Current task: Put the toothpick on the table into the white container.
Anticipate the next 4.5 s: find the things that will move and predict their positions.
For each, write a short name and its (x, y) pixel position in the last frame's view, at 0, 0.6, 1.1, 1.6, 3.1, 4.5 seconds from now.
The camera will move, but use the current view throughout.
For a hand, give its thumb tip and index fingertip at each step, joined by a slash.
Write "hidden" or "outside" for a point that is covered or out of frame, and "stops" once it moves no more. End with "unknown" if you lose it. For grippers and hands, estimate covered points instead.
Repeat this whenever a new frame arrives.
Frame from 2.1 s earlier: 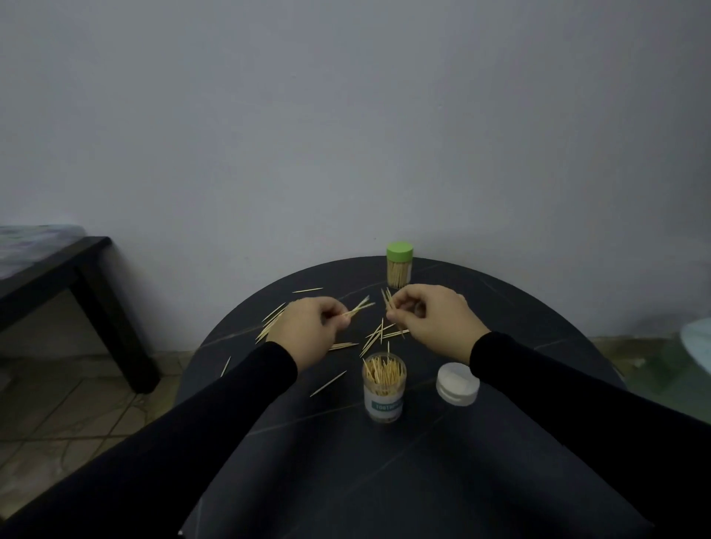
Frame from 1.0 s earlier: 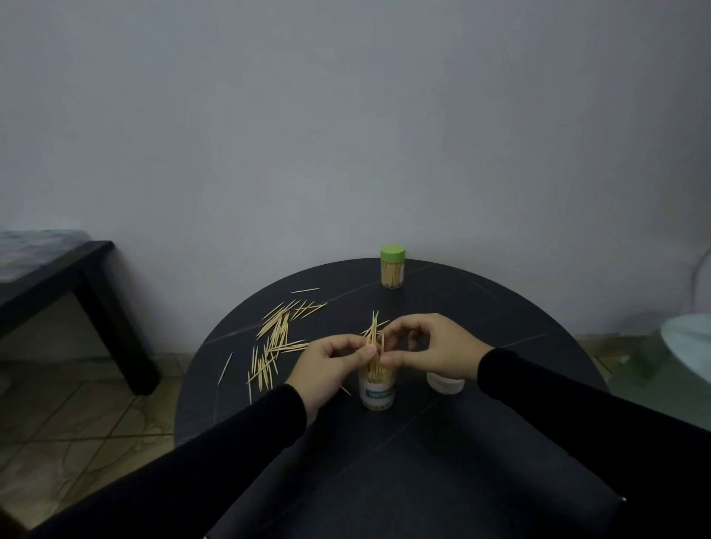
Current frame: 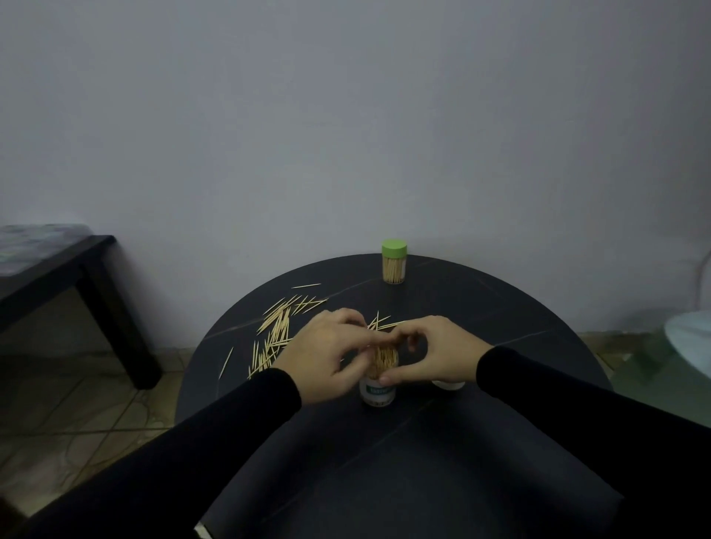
small bunch of toothpicks: (339, 336) (339, 336) (339, 336) (337, 337) (354, 288) (376, 350)
small bunch of toothpicks: (378, 322) (378, 322) (378, 322) (378, 322) (379, 296) (386, 350)
left hand: (369, 349)/(393, 336) (348, 335)/(364, 327) (342, 368)/(344, 366) (334, 339)/(333, 325) (350, 291)/(354, 289) (377, 335)/(386, 328)
right hand: (377, 377)/(376, 353) (388, 387)/(376, 346) (380, 341)/(372, 336) (378, 330)/(362, 311) (379, 305)/(379, 308) (382, 362)/(375, 336)

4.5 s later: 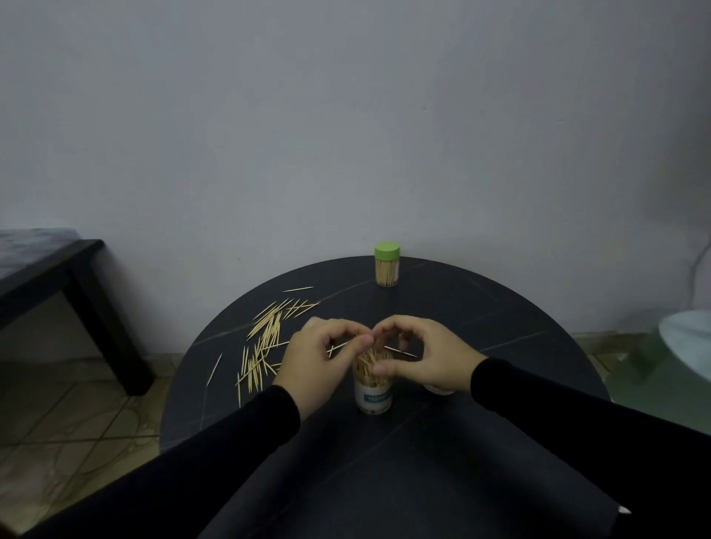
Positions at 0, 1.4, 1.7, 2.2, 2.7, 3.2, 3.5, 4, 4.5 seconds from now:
few wooden toothpicks: hidden (332, 327) (330, 328) (341, 331) (345, 336) (344, 335) (345, 326) (351, 295) (366, 351)
few wooden toothpicks: (361, 340) (361, 340) (361, 340) (352, 336) (360, 339) (369, 336) (368, 320) (385, 306) (377, 350)
left hand: (367, 340)/(376, 333) (337, 344)/(328, 338) (337, 334)/(331, 323) (339, 324)/(338, 325) (333, 330)/(331, 322) (337, 329)/(328, 325) (335, 325)/(334, 321) (352, 299)/(355, 293) (368, 353)/(377, 331)
right hand: (371, 367)/(365, 340) (384, 337)/(385, 337) (382, 332)/(381, 319) (358, 332)/(355, 327) (367, 331)/(368, 323) (380, 334)/(387, 328) (379, 333)/(379, 326) (383, 298)/(380, 303) (372, 357)/(376, 355)

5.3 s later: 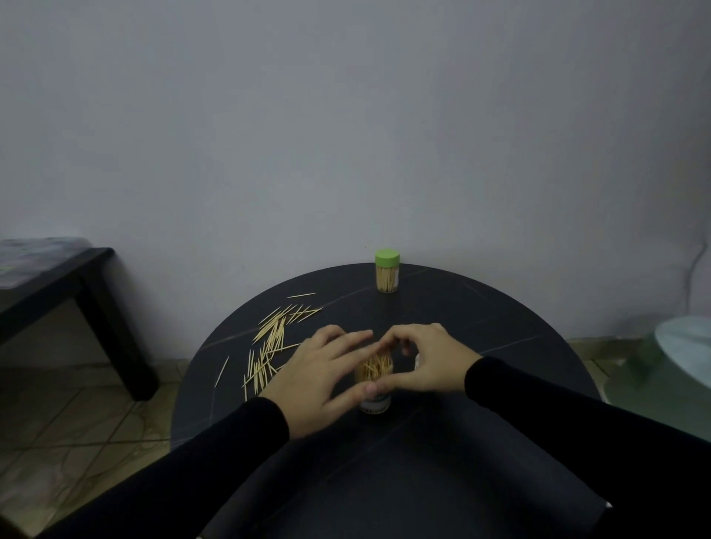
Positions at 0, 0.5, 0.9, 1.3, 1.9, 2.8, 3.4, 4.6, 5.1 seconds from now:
bunch of wooden toothpicks: (272, 342) (272, 342) (272, 342) (283, 334) (284, 363) (307, 352) (280, 364) (307, 366) (314, 360)
bunch of wooden toothpicks: (300, 313) (300, 313) (300, 313) (300, 313) (300, 313) (314, 338) (309, 347) (317, 354) (325, 347)
left hand: (377, 380)/(382, 341) (376, 365)/(379, 335) (371, 382)/(375, 327) (301, 330)/(279, 318) (293, 309)/(273, 309) (306, 337)/(305, 343) (265, 358)/(223, 367) (300, 354)/(290, 363) (299, 348)/(293, 353)
right hand: (372, 383)/(372, 351) (366, 384)/(378, 355) (360, 379)/(372, 349) (323, 320)/(325, 311) (298, 295)/(296, 285) (317, 330)/(315, 329) (319, 346)/(308, 329) (318, 352)/(316, 339) (331, 338)/(331, 325)

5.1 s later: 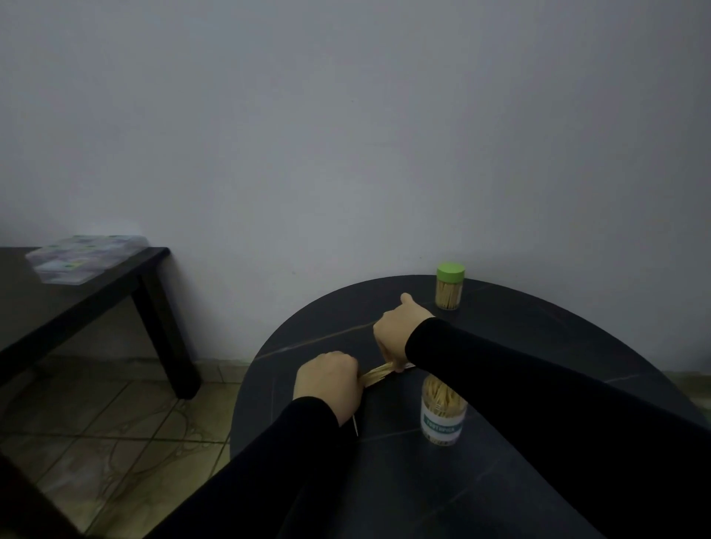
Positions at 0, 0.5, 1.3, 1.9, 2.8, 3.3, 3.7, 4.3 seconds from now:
bunch of wooden toothpicks: (367, 379) (374, 375) (374, 366) (402, 336) (442, 358) (435, 375) (437, 384) (435, 361)
bunch of wooden toothpicks: (386, 369) (402, 361) (428, 353) (442, 333) (456, 345) (451, 350) (450, 362) (456, 385)
left hand: (361, 369)/(353, 374) (361, 366)/(359, 369) (372, 357)/(371, 362) (396, 341)/(397, 341) (449, 382)/(456, 379) (459, 387)/(451, 376) (458, 385)/(453, 365) (445, 350)/(440, 363)
right hand: (394, 360)/(392, 345) (406, 353)/(407, 339) (427, 355)/(431, 343) (441, 334)/(439, 331) (450, 364)/(443, 354) (445, 370)/(435, 363) (448, 365)/(441, 364) (449, 400)/(439, 349)

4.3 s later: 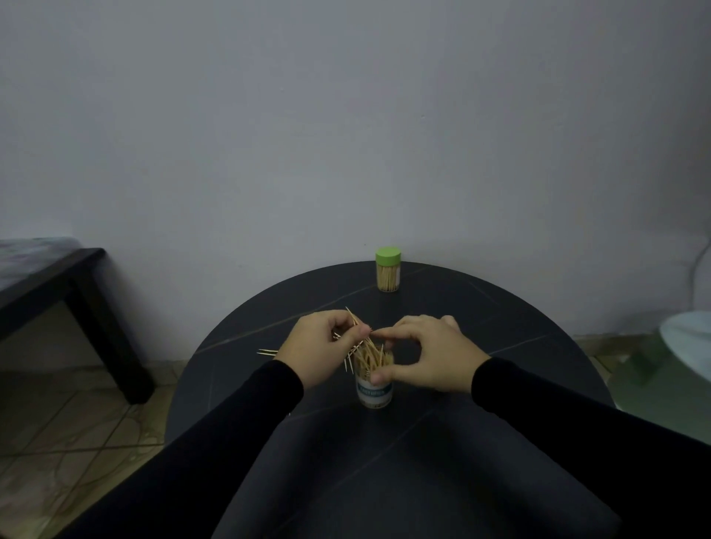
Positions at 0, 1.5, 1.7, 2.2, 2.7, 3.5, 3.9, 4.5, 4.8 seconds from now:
left hand: (368, 327)/(365, 338) (390, 372)/(389, 315) (390, 375)/(390, 322) (383, 380)/(391, 333) (370, 374)/(373, 319) (300, 383)/(290, 373) (309, 363)/(307, 347) (293, 383)/(259, 390) (279, 382)/(266, 379)
right hand: (367, 370)/(365, 326) (367, 360)/(376, 331) (364, 362)/(377, 339) (364, 365)/(376, 341) (360, 371)/(376, 343) (338, 348)/(343, 330) (332, 350)/(342, 329) (327, 351)/(331, 333) (329, 353)/(333, 334)

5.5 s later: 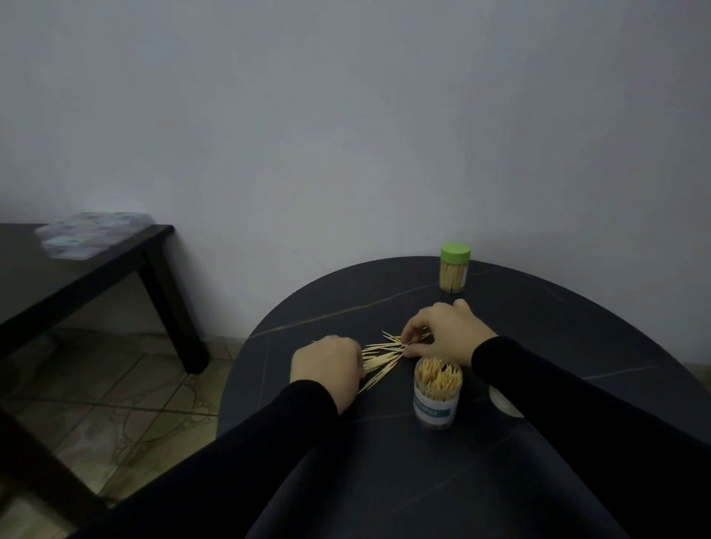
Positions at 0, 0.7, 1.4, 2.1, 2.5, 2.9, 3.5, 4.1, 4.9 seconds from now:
small bundle of toothpicks: (373, 365) (384, 354) (399, 348) (408, 302) (418, 310) (429, 348) (442, 361) (435, 371) hidden
small bundle of toothpicks: (399, 343) (406, 345) (419, 342) (434, 302) (444, 320) (445, 365) (451, 374) hidden hidden
loose wooden toothpicks: (369, 358) (394, 350) (365, 398) stops
left hand: (361, 358)/(356, 361) (380, 352)/(377, 355) (379, 337)/(377, 339) (403, 308)/(405, 308) (422, 318)/(430, 313) (429, 356)/(433, 349) (445, 362)/(451, 313) (440, 364)/(447, 356) (428, 372)/(439, 330)
right hand: (400, 345)/(397, 333) (406, 339)/(399, 334) (419, 332)/(417, 329) (437, 310)/(435, 317) (438, 332)/(431, 330) (436, 370)/(432, 361) (439, 407)/(432, 350) (431, 404)/(423, 357) (428, 395)/(427, 351)

